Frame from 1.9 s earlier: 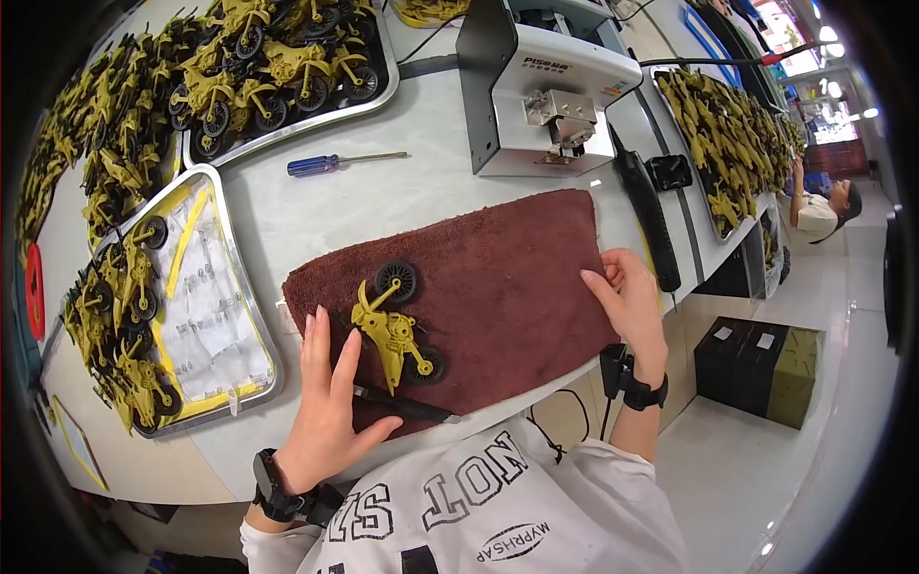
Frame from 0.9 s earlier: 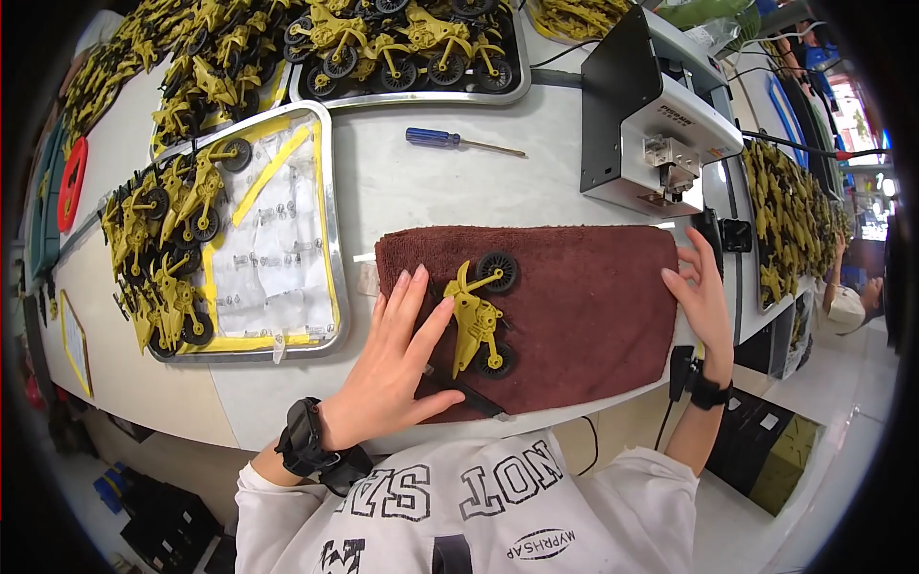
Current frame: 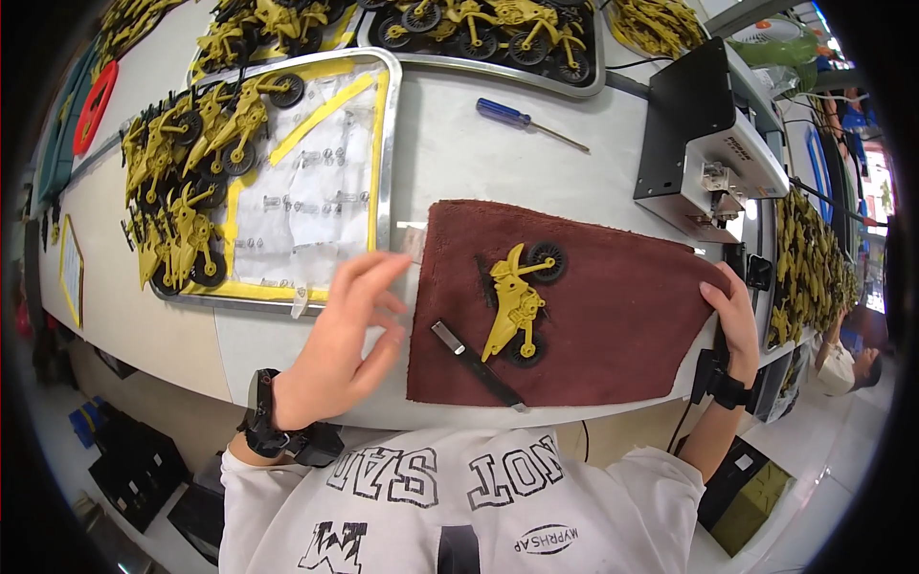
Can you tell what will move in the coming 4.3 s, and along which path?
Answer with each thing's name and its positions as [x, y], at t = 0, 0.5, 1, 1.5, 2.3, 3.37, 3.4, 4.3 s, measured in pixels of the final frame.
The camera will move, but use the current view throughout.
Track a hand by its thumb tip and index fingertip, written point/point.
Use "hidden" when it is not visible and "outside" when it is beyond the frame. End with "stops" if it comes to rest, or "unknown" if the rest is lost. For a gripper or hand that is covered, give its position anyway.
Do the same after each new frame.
slim black metal-tipped tool: [478, 367] [478, 367] [483, 367] [481, 340] [514, 375] stops
left hand: [380, 327]/[394, 252] [419, 309]/[446, 262] [440, 349]/[468, 338] [437, 313]/[465, 305] [498, 355]/[539, 257] [491, 360]/[515, 265] stops
right hand: [699, 287]/[699, 281] [699, 269]/[709, 260] [554, 390]/[583, 329] [530, 368]/[551, 332] [630, 359]/[665, 309] [605, 360]/[653, 304] [607, 359]/[656, 304] [610, 352]/[647, 303]

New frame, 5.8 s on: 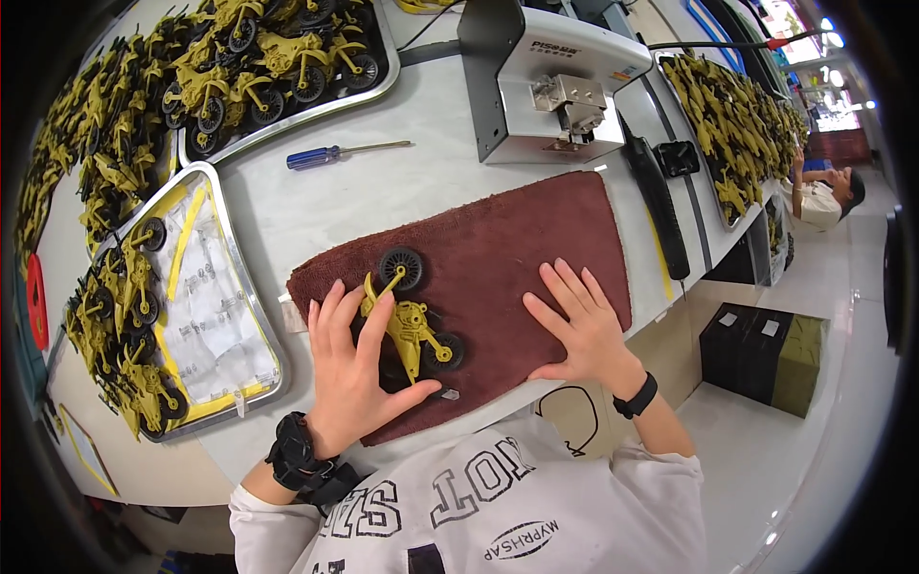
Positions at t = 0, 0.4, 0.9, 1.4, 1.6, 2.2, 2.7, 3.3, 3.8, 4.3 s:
gray screw feeder machine: [549, 75] [549, 75] [549, 75] [549, 75] [547, 63] [552, 64] [566, 68] [566, 67] [577, 83] [573, 89]
right hand: [525, 374]/[525, 297] [528, 366]/[528, 288] [539, 356]/[540, 286] [538, 64]/[562, 19] [516, 49]/[561, 24] [510, 28]/[558, 15] [560, 7]/outside [520, 48]/[570, 27] [548, 80]/[587, 48] [654, 225]/[667, 209]

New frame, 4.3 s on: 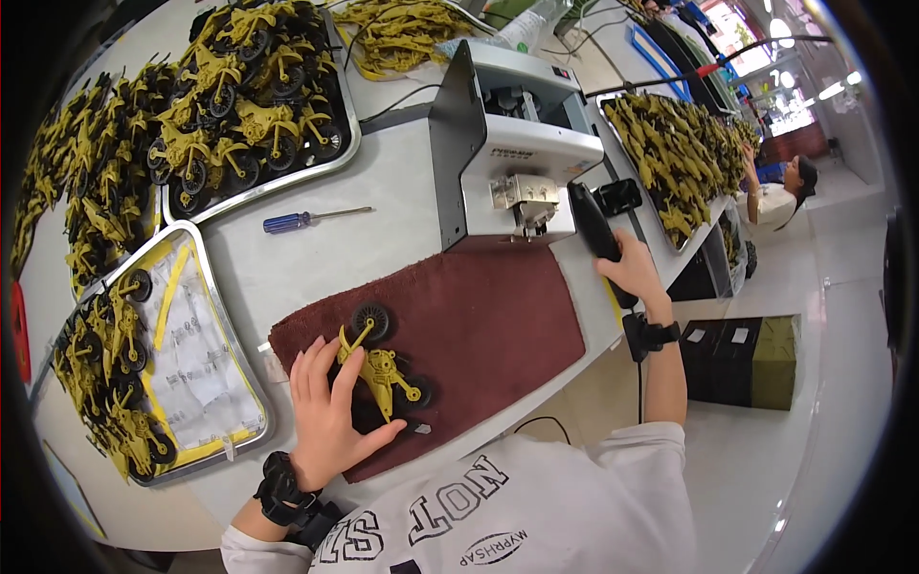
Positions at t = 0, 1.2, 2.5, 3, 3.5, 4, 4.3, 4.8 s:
yellow toy motorcycle: hidden hidden [380, 371] [382, 371] [380, 370] [383, 347] [368, 350] [374, 349]
black electric screwdriver: [600, 241] [497, 121] [484, 130] [630, 157] [597, 244] [596, 252] stops
right hand: [600, 263]/[612, 246] [502, 181]/[512, 120] [496, 187]/[506, 121] [578, 209]/[596, 157] [598, 263]/[619, 222] [724, 416]/[797, 352] [751, 522]/[820, 479] unknown

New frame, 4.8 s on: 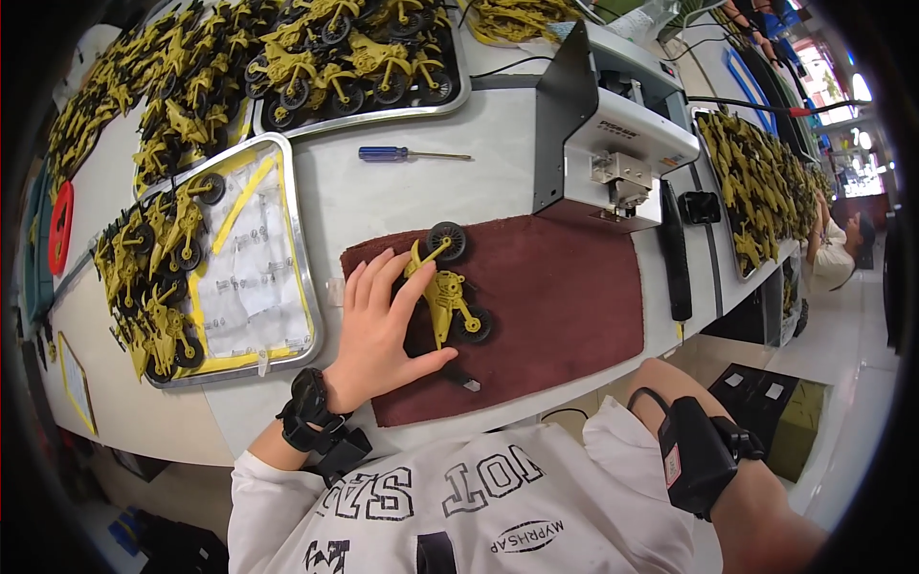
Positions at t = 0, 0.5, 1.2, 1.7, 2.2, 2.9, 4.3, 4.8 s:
maroon towel: [500, 317] [500, 317] [500, 317] [500, 317] [511, 319] [506, 282] [490, 285] [490, 281]
yellow toy motorcycle: [444, 291] [459, 293] [416, 334] [420, 300] stops
left hand: [449, 349]/[433, 266] [454, 354]/[425, 263] [426, 390]/[404, 308] [431, 411]/[401, 316] [382, 275]/[386, 248] [389, 205]/[410, 178] [570, 388]/[574, 380] [568, 421]/[606, 372]

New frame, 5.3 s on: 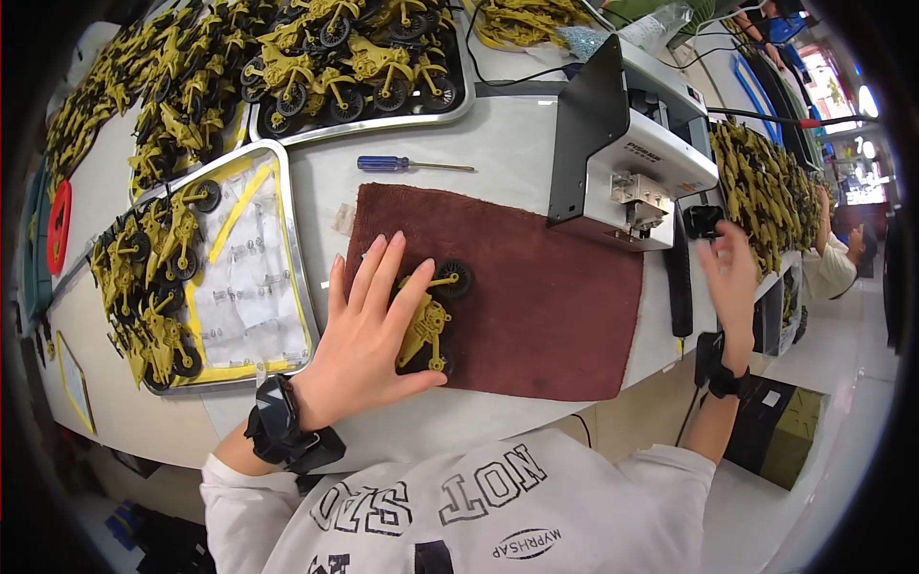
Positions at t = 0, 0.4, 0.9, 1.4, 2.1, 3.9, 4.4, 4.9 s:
yellow toy motorcycle: [427, 319] [430, 308] [440, 290] [442, 282] [450, 280] [453, 287] [458, 288] [463, 289]
black electric screwdriver: [679, 273] [679, 273] [685, 270] [765, 324] [688, 323] [498, 413] [649, 390] [669, 397]
left hand: [434, 380]/[438, 272] [429, 357]/[445, 263] [432, 353]/[433, 250] [430, 345]/[431, 251] [439, 341]/[435, 250] [448, 356]/[450, 266] [441, 357]/[464, 276] [466, 346]/[444, 288]
right hand: [699, 250]/[715, 228] [667, 281]/[681, 259] [678, 282]/[687, 269] [755, 325]/[787, 274] [653, 295]/[713, 263] [515, 401]/[607, 318] [641, 409]/[717, 304] [659, 415]/[732, 313]

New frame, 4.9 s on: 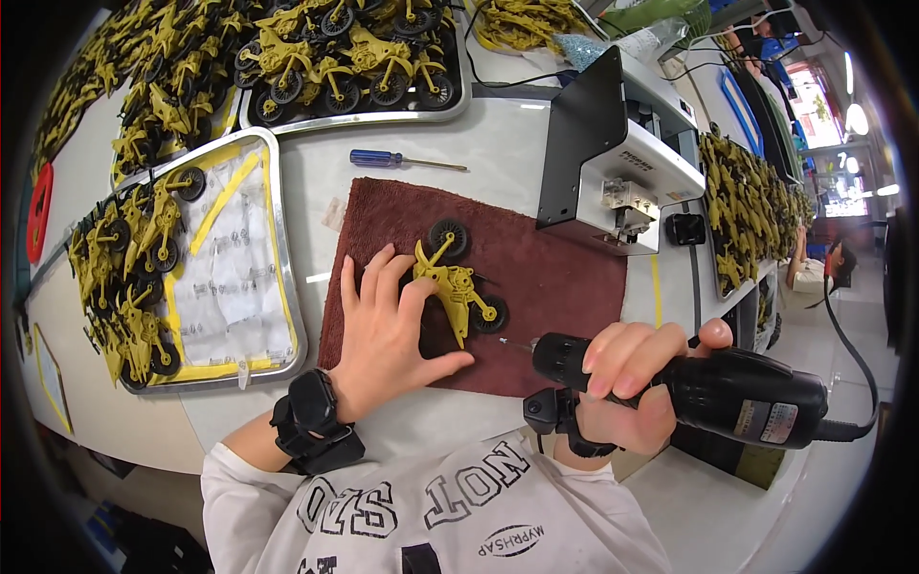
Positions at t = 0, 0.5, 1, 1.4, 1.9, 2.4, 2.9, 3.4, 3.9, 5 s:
yellow toy motorcycle: [452, 287] [445, 291] [453, 288] [434, 293] [433, 286] [438, 286] [441, 285] [435, 285] [437, 293] [443, 295]
black electric screwdriver: [686, 385] [706, 399] [691, 374] [641, 387] [579, 393] [543, 404] [516, 416] [479, 409] [755, 241] [591, 378]
left hand: [453, 345]/[434, 286] [441, 347]/[436, 264] [451, 344]/[444, 263] [435, 352]/[415, 264] [427, 347]/[417, 268] [431, 346]/[434, 268] [433, 347]/[427, 259] [425, 347]/[446, 283] [428, 353]/[447, 293] [438, 361]/[456, 302]
right hand: [659, 408]/[722, 314] [703, 404]/[748, 327] [684, 364]/[743, 288] [579, 394]/[683, 271] [484, 381]/[591, 284] [466, 394]/[572, 326] [431, 381]/[517, 324] [397, 399]/[437, 337] [737, 198]/[766, 187] [509, 374]/[594, 315]

